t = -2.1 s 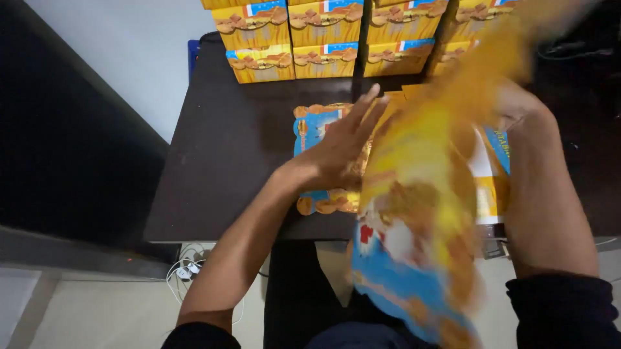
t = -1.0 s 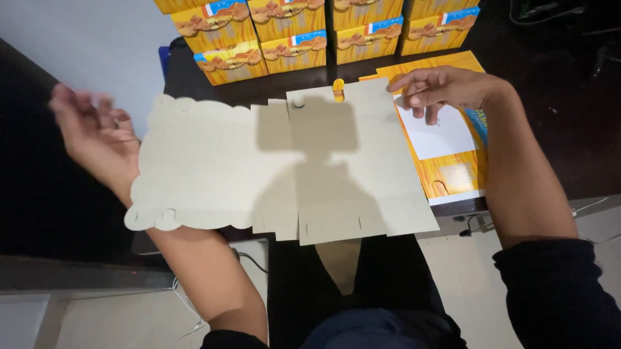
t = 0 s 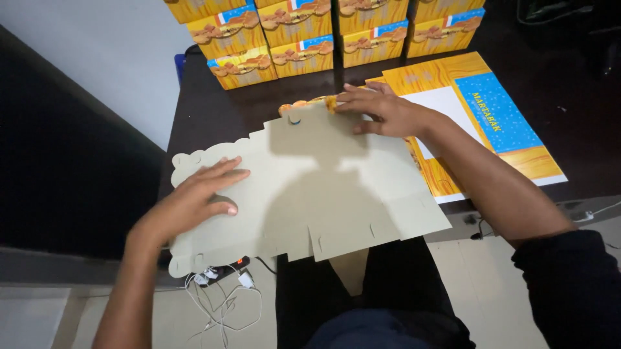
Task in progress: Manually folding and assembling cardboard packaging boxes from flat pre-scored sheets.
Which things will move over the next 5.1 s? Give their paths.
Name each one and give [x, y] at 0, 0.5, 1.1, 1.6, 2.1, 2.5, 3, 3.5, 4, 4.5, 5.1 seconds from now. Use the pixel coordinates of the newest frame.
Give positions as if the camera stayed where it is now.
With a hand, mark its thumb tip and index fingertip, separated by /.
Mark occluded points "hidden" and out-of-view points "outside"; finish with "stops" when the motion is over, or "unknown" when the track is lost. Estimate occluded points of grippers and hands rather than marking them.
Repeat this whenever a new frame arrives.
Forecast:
yellow and blue cardboard box blank: [306, 184] [309, 189] [332, 134] [317, 120] [314, 124] [306, 126] [303, 134] [297, 141] [296, 145] [294, 140] [297, 145]
left hand: [245, 217]/[255, 177] [321, 254]/[349, 209] [361, 159]/[358, 163] [336, 148]/[342, 138] [359, 151]/[363, 154] [364, 169]/[371, 163] [369, 176]/[376, 170] [374, 155]/[355, 140] [374, 162]/[390, 143] [364, 161]/[387, 147] [367, 172]/[390, 165]
right hand: [351, 132]/[336, 106] [353, 122]/[338, 111] [440, 56]/[436, 51] [437, 80]/[417, 78] [461, 126]/[429, 104] [436, 169]/[418, 158] [423, 124]/[427, 135] [383, 144]/[387, 151] [383, 207]/[386, 172] [380, 191]/[378, 189] [390, 180]/[389, 181]

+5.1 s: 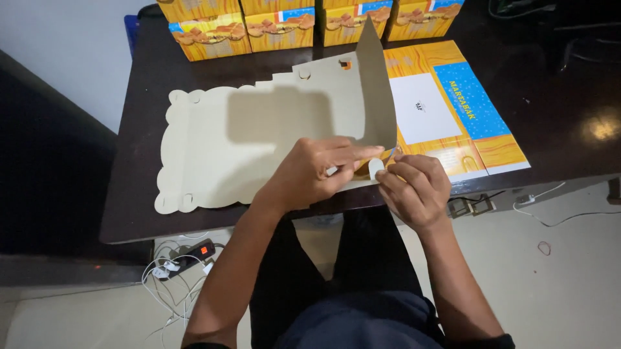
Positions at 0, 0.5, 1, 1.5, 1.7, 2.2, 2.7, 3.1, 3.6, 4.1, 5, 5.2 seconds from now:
yellow and blue cardboard box blank: [281, 131] [284, 131] [285, 132] [284, 130] [290, 129] [292, 130] [275, 150] [274, 149] [317, 151] [337, 154] [282, 168] [279, 163]
left hand: [357, 161]/[383, 154] [363, 167]/[384, 160] [364, 167]/[378, 161] [367, 166]/[382, 158] [369, 169]/[386, 159] [370, 177]/[389, 167] [374, 180]/[376, 172] [377, 172]/[369, 171] [385, 219]/[388, 220] [384, 238]/[395, 241] [378, 166]/[396, 140] [359, 187]/[360, 141]
right hand: [379, 171]/[378, 172] [383, 169]/[379, 170] [384, 172]/[380, 167] [382, 171]/[379, 169] [387, 168]/[382, 174] [389, 165]/[387, 171] [378, 175]/[397, 149] [373, 176]/[393, 130] [472, 130]/[458, 103] [485, 129]/[472, 102] [364, 210]/[382, 199] [354, 195]/[368, 171]

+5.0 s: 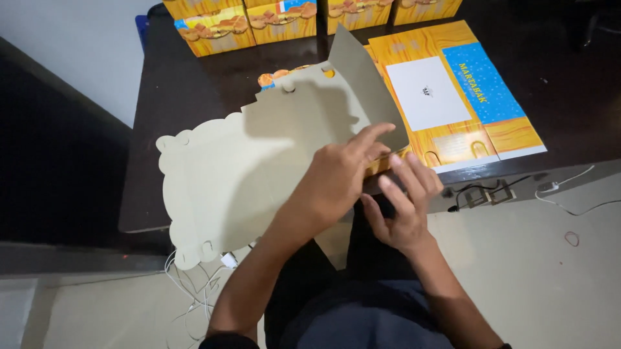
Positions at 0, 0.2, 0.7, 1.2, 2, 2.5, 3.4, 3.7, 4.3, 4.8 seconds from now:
yellow and blue cardboard box blank: [281, 155] [277, 150] [277, 149] [284, 149] [292, 128] [323, 93] [335, 84] [337, 86] [346, 99] [338, 107]
left hand: [376, 150]/[393, 123] [355, 171]/[355, 125] [281, 217]/[307, 199] [313, 189]/[325, 196] [336, 164]/[332, 170] [388, 167]/[385, 157] [383, 128]/[382, 110] [384, 120]/[388, 98] [379, 133]/[398, 110] [370, 160]/[368, 153]
right hand: [366, 196]/[382, 184] [354, 181]/[366, 156] [353, 178]/[331, 185] [360, 187]/[356, 190] [365, 186]/[360, 190] [372, 182]/[356, 189] [372, 184]/[360, 186] [369, 180]/[358, 184] [393, 177]/[392, 184] [400, 173]/[404, 175]

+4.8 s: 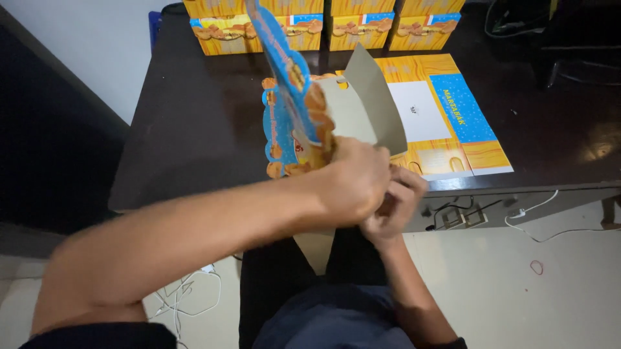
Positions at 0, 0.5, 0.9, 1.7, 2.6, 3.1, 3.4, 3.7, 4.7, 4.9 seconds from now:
yellow and blue cardboard box blank: [335, 111] [311, 132] [299, 126] [280, 120] [297, 135] [314, 140] [344, 128] [326, 107] [334, 93] [332, 101]
left hand: [359, 163]/[358, 157] [314, 198]/[316, 187] [296, 188]/[294, 181] [284, 179]/[282, 166] [277, 181]/[276, 187] [295, 196]/[297, 191] [280, 144]/[283, 159] [250, 92]/[258, 113] [289, 144]/[285, 112] [367, 191]/[368, 159]
right hand: [386, 175]/[389, 177] [406, 147]/[411, 145] [410, 88]/[409, 79] [363, 81]/[365, 90] [363, 87]/[349, 88] [373, 73]/[354, 73] [393, 78]/[375, 78] [388, 73]/[386, 85] [372, 100]/[400, 87] [378, 88]/[383, 98]

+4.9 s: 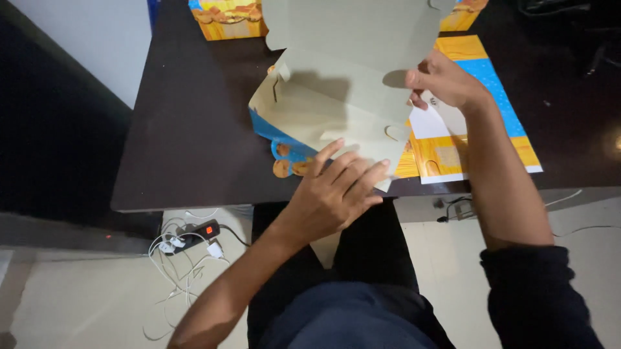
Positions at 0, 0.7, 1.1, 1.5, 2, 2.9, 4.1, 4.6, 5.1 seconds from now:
yellow and blue cardboard box blank: [349, 97] [332, 116] [347, 124] [356, 121] [357, 125] [360, 119] [369, 121] stops
left hand: [387, 202]/[390, 167] [342, 185]/[345, 190] [363, 185]/[358, 183] [359, 163]/[361, 161] [334, 205]/[365, 167] [347, 207]/[372, 174] [354, 205]/[380, 177] [355, 213]/[385, 182] [377, 218]/[390, 186]
right hand: [401, 81]/[405, 90] [419, 177]/[409, 178] [395, 199]/[388, 194] [374, 195]/[365, 190] [371, 204]/[367, 199] [381, 203]/[372, 201] [378, 204]/[372, 201] [384, 201]/[377, 201] [381, 213]/[379, 202]

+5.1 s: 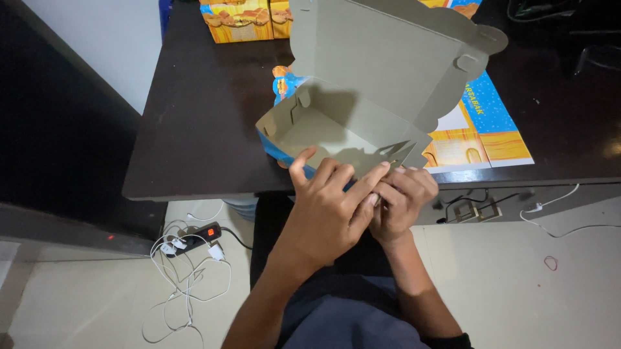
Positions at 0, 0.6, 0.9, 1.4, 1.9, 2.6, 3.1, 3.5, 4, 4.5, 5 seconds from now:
yellow and blue cardboard box blank: [367, 109] [365, 105] [366, 106] [364, 107] [366, 108] [366, 100] [363, 97] [360, 98] [351, 104] [353, 105] [363, 103]
left hand: [373, 195]/[385, 165] [383, 205]/[381, 165] [373, 204]/[380, 166] [360, 197]/[372, 166] [354, 196]/[370, 168] [346, 194]/[341, 182] [343, 196]/[333, 188] [327, 188]/[330, 195] [291, 176]/[310, 169] [306, 180]/[322, 161] [395, 177]/[383, 161]
right hand: [377, 193]/[376, 185] [376, 200]/[369, 186] [376, 198]/[371, 191] [370, 190]/[367, 186] [366, 195]/[365, 188] [330, 160]/[361, 172] [335, 180]/[352, 174] [330, 169]/[337, 171] [379, 143]/[353, 141] [396, 194]/[380, 197] [352, 208]/[364, 195]

